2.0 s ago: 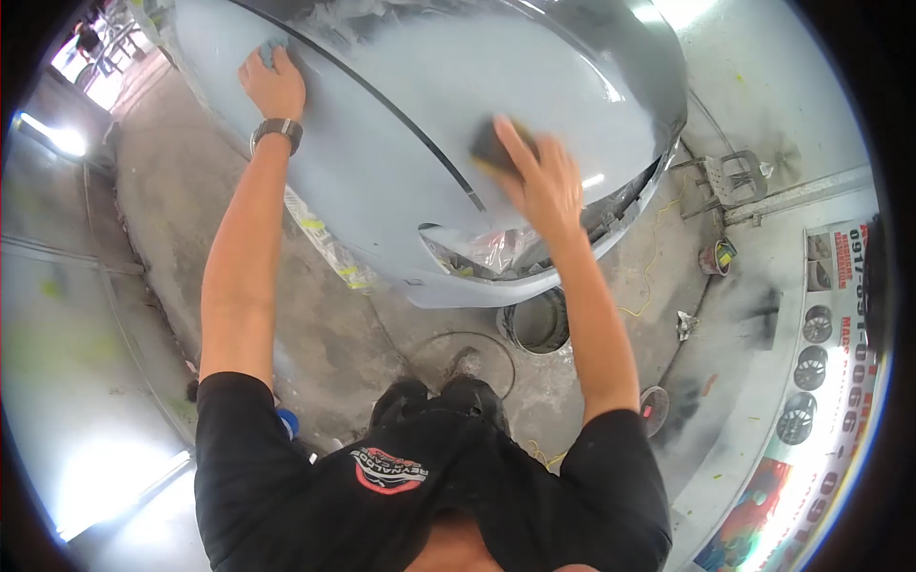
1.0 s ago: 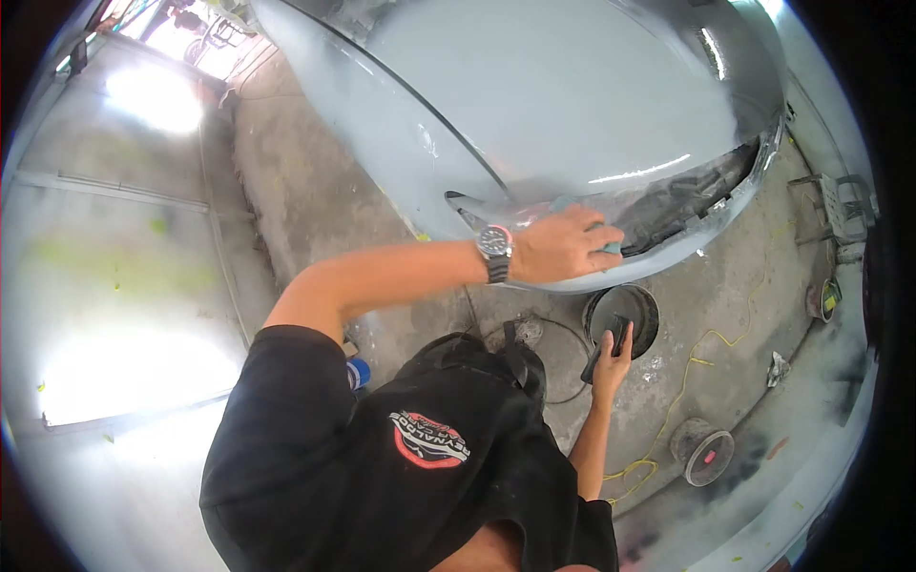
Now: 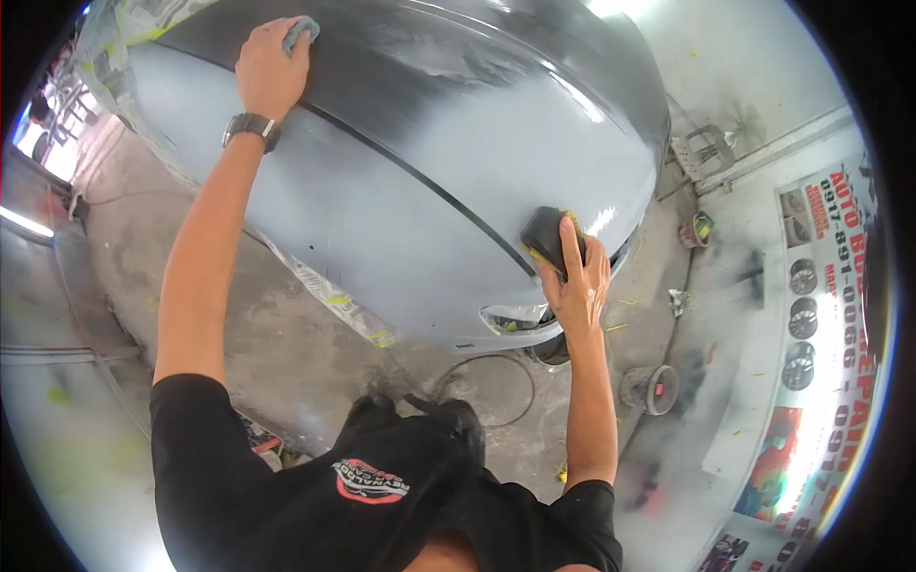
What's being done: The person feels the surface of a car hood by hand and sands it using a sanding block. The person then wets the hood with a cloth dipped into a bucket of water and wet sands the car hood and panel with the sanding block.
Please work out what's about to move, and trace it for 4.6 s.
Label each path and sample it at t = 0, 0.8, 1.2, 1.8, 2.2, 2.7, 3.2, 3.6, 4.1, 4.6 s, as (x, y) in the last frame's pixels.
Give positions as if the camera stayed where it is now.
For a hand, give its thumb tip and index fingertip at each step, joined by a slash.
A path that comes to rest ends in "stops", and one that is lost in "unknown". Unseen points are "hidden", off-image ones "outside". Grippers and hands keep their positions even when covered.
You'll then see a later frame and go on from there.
black sanding block with yellow sandpaper: (552, 239) (475, 63) (486, 120) (438, 79) (498, 187) (513, 193) (510, 199) (424, 109) (424, 75) (446, 56)
right hand: (541, 261)/(559, 220) (482, 93)/(482, 48) (498, 153)/(488, 101) (445, 94)/(429, 42) (499, 210)/(484, 160) (509, 207)/(497, 156) (506, 217)/(490, 164) (425, 144)/(407, 90) (425, 105)/(421, 51) (446, 84)/(443, 35)

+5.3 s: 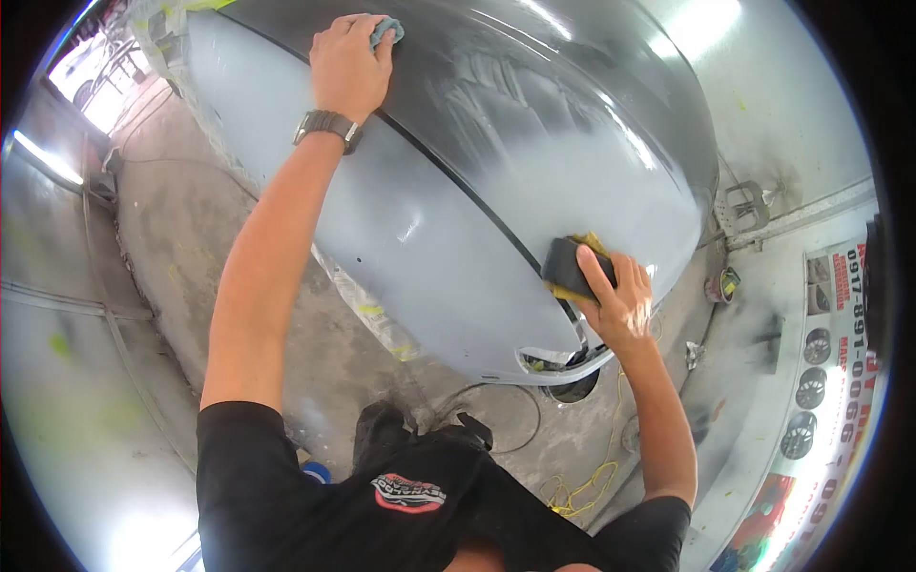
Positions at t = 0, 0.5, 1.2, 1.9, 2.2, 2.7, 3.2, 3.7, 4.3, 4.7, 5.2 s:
black sanding block with yellow sandpaper: (577, 267) (579, 250) (536, 187) (448, 110) (554, 248) (581, 258) (595, 261) (599, 225) (607, 282) (650, 182) (676, 192)
right hand: (563, 268)/(564, 222) (574, 270)/(575, 224) (536, 215)/(525, 160) (459, 146)/(443, 89) (546, 275)/(547, 227) (566, 270)/(570, 223) (584, 287)/(598, 239) (590, 252)/(607, 204) (594, 293)/(623, 252) (639, 202)/(664, 172) (664, 206)/(691, 188)

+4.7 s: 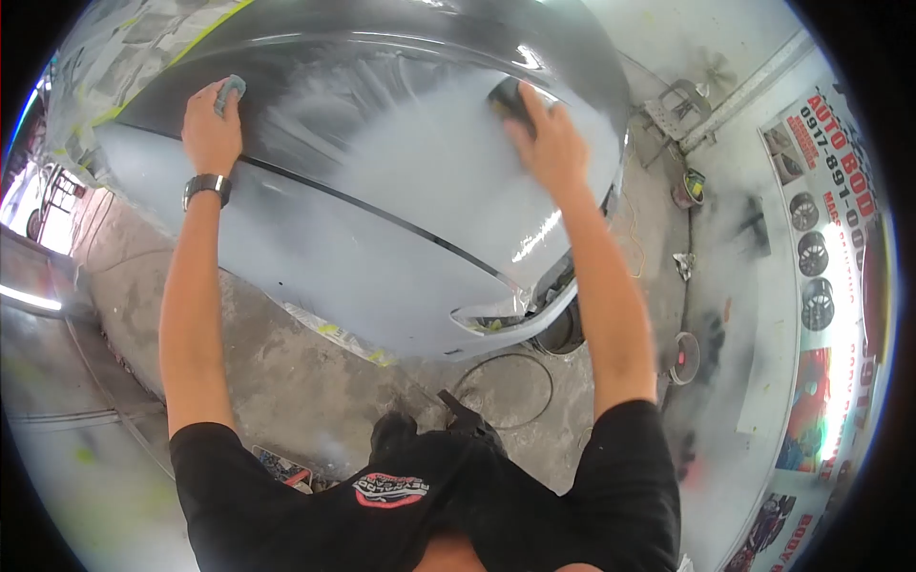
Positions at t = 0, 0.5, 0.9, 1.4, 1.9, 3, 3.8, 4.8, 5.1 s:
black sanding block with yellow sandpaper: (512, 104) (554, 104) (563, 98) (554, 88) (361, 55) (507, 60) (427, 74) (476, 187) (369, 94)
right hand: (510, 129)/(523, 88) (547, 122)/(569, 93) (555, 110)/(575, 83) (550, 104)/(565, 73) (369, 76)/(370, 40) (505, 81)/(499, 40) (434, 94)/(422, 50) (473, 205)/(455, 160) (381, 120)/(362, 75)

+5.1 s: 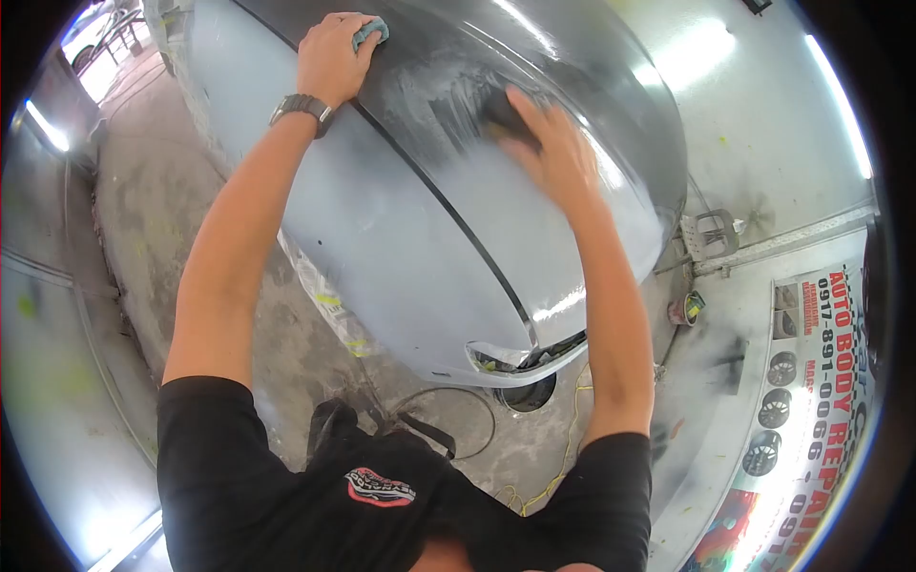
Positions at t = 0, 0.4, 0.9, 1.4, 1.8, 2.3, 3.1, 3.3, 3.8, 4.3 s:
black sanding block with yellow sandpaper: (510, 117) (553, 118) (498, 166) (518, 203) (530, 264) (478, 209) (533, 286) (450, 121) (624, 192) (649, 211)
right hand: (506, 146)/(513, 97) (545, 137)/(557, 93) (493, 190)/(493, 138) (512, 227)/(518, 175) (521, 286)/(527, 243) (474, 237)/(469, 184) (512, 295)/(524, 253) (445, 153)/(462, 102) (614, 202)/(643, 186) (639, 217)/(665, 205)

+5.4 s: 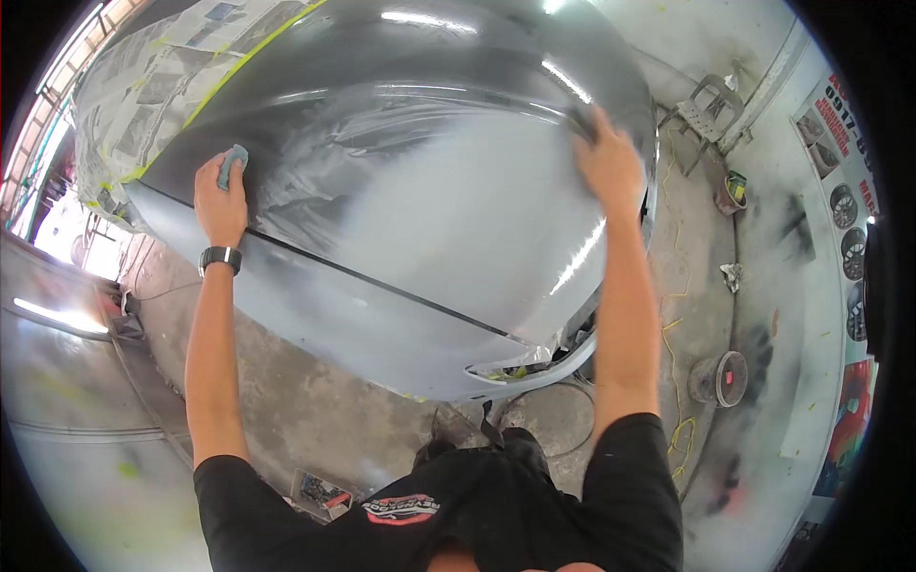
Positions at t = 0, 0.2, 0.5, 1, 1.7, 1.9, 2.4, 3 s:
black sanding block with yellow sandpaper: (585, 126) (394, 106) (578, 137) (512, 237) (403, 143) (345, 117) (335, 118) (385, 167)
right hand: (577, 137)/(592, 110) (413, 127)/(416, 85) (568, 154)/(586, 122) (509, 256)/(505, 207) (417, 169)/(390, 120) (369, 128)/(359, 85) (355, 129)/(360, 90) (393, 196)/(373, 137)

